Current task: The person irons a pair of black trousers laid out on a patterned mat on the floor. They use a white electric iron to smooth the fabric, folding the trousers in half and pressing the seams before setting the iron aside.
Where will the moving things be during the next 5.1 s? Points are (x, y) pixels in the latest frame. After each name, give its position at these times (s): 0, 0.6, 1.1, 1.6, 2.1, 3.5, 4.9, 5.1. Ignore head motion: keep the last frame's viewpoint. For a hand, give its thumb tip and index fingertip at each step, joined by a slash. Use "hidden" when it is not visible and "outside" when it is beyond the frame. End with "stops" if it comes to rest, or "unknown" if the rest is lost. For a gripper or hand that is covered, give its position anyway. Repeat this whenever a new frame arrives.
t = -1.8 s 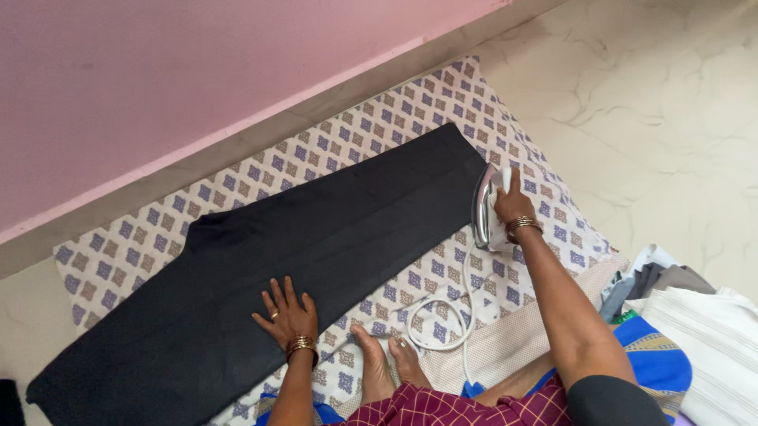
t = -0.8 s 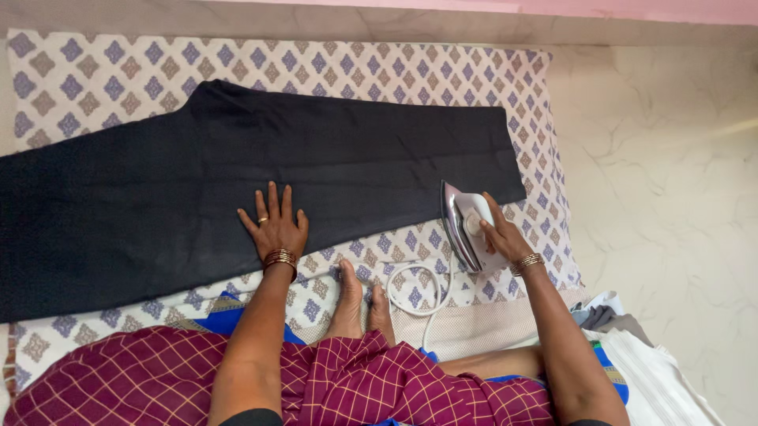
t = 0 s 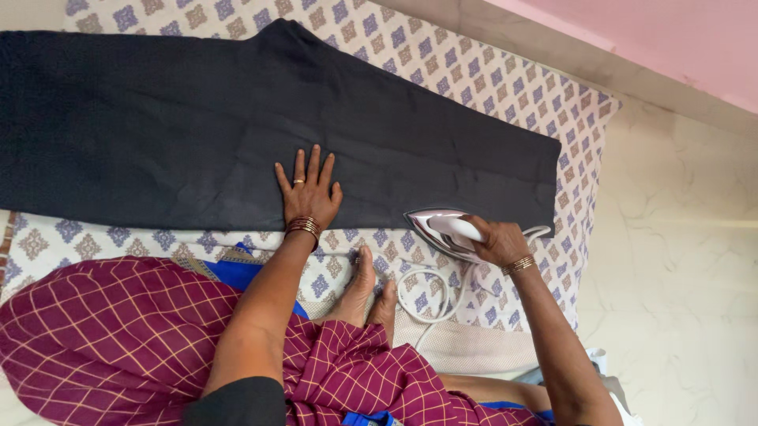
white electric iron: (450, 233) (409, 221) (399, 229) (387, 227) (365, 231) (411, 126) (352, 104) (340, 101)
left hand: (335, 183)/(329, 153) (337, 185)/(331, 154) (269, 183)/(268, 152) (261, 168)/(261, 142) (265, 160)/(262, 131) (267, 164)/(264, 134) stops
right hand: (471, 236)/(463, 219) (435, 224)/(420, 207) (419, 226)/(407, 211) (407, 229)/(398, 213) (387, 236)/(370, 218) (425, 115)/(439, 107) (360, 91)/(379, 82) (343, 83)/(365, 77)

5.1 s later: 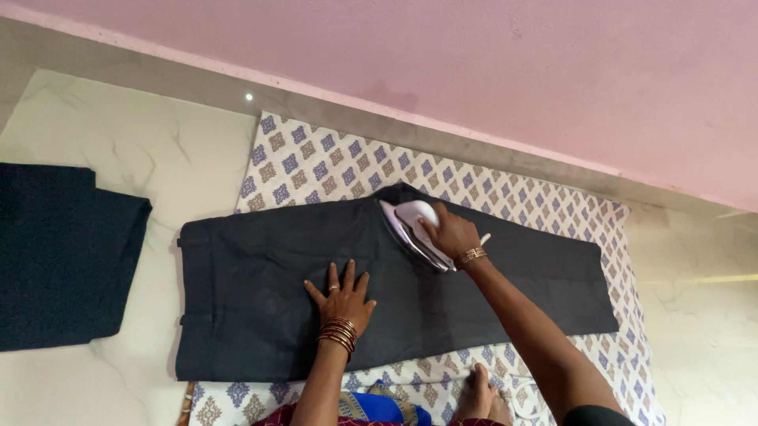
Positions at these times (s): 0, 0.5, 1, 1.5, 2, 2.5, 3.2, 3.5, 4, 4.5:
white electric iron: (418, 233) (418, 222) (424, 221) (443, 234) (471, 247) (505, 265) (522, 274) (526, 278) (517, 318) (521, 316)
left hand: (373, 301)/(365, 272) (371, 300)/(363, 272) (371, 299)/(364, 270) (371, 299)/(364, 271) (376, 298)/(369, 267) (380, 291)/(370, 262) (377, 291)/(366, 263) (373, 290)/(362, 263) (365, 283)/(358, 256) (359, 298)/(348, 271)
right hand: (421, 220)/(435, 210) (430, 208)/(443, 202) (429, 199)/(443, 199) (451, 211)/(465, 213) (482, 226)/(494, 232) (520, 247)/(532, 255) (537, 263)/(554, 251) (541, 265)/(558, 256) (530, 306)/(546, 293) (532, 305)/(547, 289)

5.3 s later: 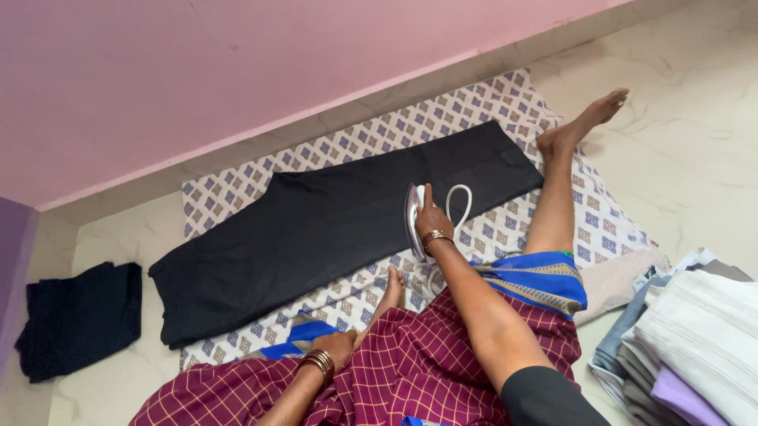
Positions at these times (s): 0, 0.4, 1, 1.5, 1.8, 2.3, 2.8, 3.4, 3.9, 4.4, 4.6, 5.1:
white electric iron: (418, 221) (444, 224) (435, 226) (443, 223) (443, 223) (423, 232) (418, 201) (496, 172) (443, 232) (410, 235) (475, 225) (488, 203)
left hand: (352, 341)/(351, 341) (377, 388)/(377, 385) (366, 323)/(371, 302) (362, 358)/(363, 359) (363, 362)/(365, 365) (351, 271)/(338, 253) (347, 273)/(335, 257) (350, 270)/(338, 252) (342, 279)/(333, 258) (308, 290)/(295, 274) (302, 289)/(288, 275) (297, 284)/(280, 274)
right hand: (417, 206)/(429, 182) (443, 209)/(456, 185) (433, 218)/(447, 191) (443, 213)/(454, 186) (445, 214)/(455, 187) (425, 223)/(427, 198) (419, 188)/(425, 165) (498, 151)/(517, 129) (441, 213)/(450, 187) (408, 222)/(409, 196) (473, 198)/(487, 172) (491, 184)/(508, 162)

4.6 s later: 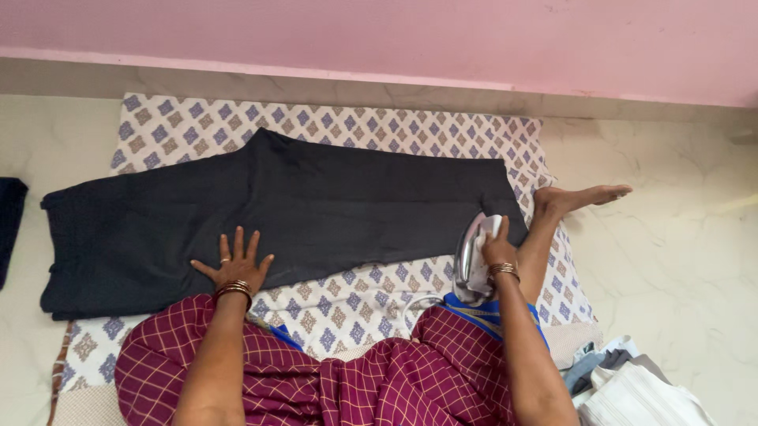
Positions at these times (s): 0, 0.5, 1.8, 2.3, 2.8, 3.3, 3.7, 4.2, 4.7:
white electric iron: (475, 257) (490, 239) (440, 257) (362, 243) (302, 261) (208, 222) (188, 223) (395, 241) (464, 247)
black trousers: (272, 217) (272, 217) (272, 217) (272, 217) (272, 217) (272, 217) (272, 217) (272, 217) (295, 202)
left hand: (270, 257)/(255, 234) (262, 248)/(244, 228) (257, 268)/(244, 241) (184, 250)/(170, 244) (142, 254)/(134, 253) (120, 258)/(116, 258) (118, 254)/(116, 254) (112, 266)/(106, 261) (92, 279)/(65, 316)
right hand: (486, 231)/(509, 212) (502, 222)/(525, 208) (446, 238)/(460, 214) (363, 225)/(370, 197) (311, 251)/(300, 221) (215, 217)/(211, 181) (190, 211)/(176, 179) (397, 229)/(406, 200) (474, 230)/(496, 208)

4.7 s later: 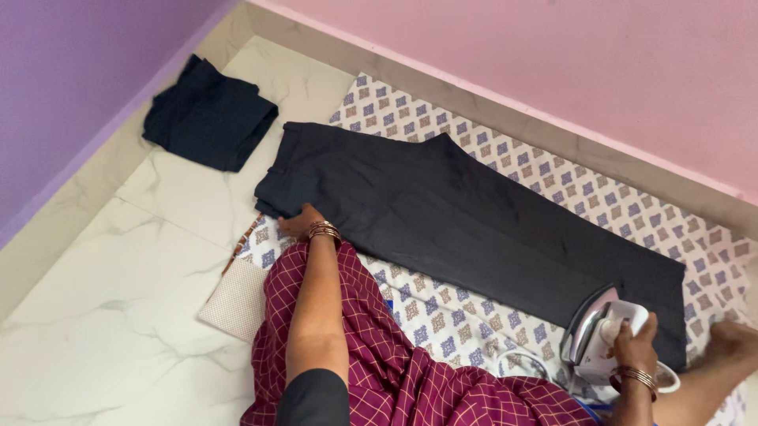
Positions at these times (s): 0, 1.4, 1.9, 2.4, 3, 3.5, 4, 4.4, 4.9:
white electric iron: (602, 335) (577, 341) (573, 327) (505, 245) (497, 269) (566, 350) (567, 364) (573, 367) (564, 363)
black trousers: (450, 219) (522, 266) (514, 255) (514, 255) (514, 255) (518, 255) (513, 264) (470, 253) (526, 262)
left hand: (300, 201)/(272, 216) (459, 283)/(477, 272) (435, 291)/(441, 264) (437, 295)/(444, 267) (438, 292)/(446, 264) (407, 236)/(387, 226) (416, 214)/(416, 197) (383, 203)/(387, 185) (540, 283)/(549, 250)
right hand: (623, 321)/(658, 313) (592, 329)/(618, 319) (589, 317)/(615, 306) (516, 230)/(533, 213) (508, 258)/(522, 235) (585, 352)/(613, 347) (593, 370)/(614, 366) (597, 371)/(617, 365) (591, 368)/(612, 365)

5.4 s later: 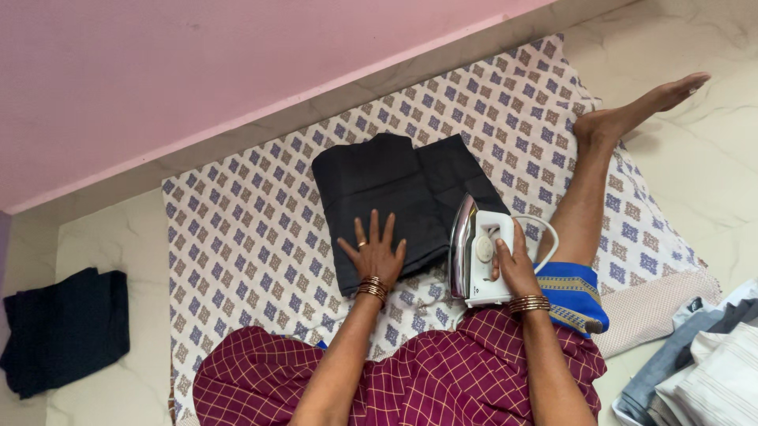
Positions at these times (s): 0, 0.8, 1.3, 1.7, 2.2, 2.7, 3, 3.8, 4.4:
white electric iron: (480, 252) (372, 210) (349, 197) (403, 221) (398, 173) (474, 254) (503, 253) (504, 257) (466, 241)
black trousers: (403, 207) (403, 207) (403, 207) (403, 207) (403, 207) (403, 207) (393, 204) (381, 225) (387, 222)
left hand: (403, 243)/(393, 217) (359, 257)/(350, 236) (357, 260)/(347, 239) (353, 258)/(348, 239) (351, 258)/(347, 239) (352, 255)/(335, 238) (338, 240)/(321, 227) (438, 240)/(428, 210) (384, 291)/(376, 270)
right hand: (498, 241)/(513, 217) (375, 202)/(380, 166) (349, 173)/(353, 148) (404, 205)/(408, 176) (395, 153)/(400, 126) (482, 242)/(496, 211) (519, 233)/(542, 208) (516, 242)/(534, 217) (475, 234)/(486, 198)

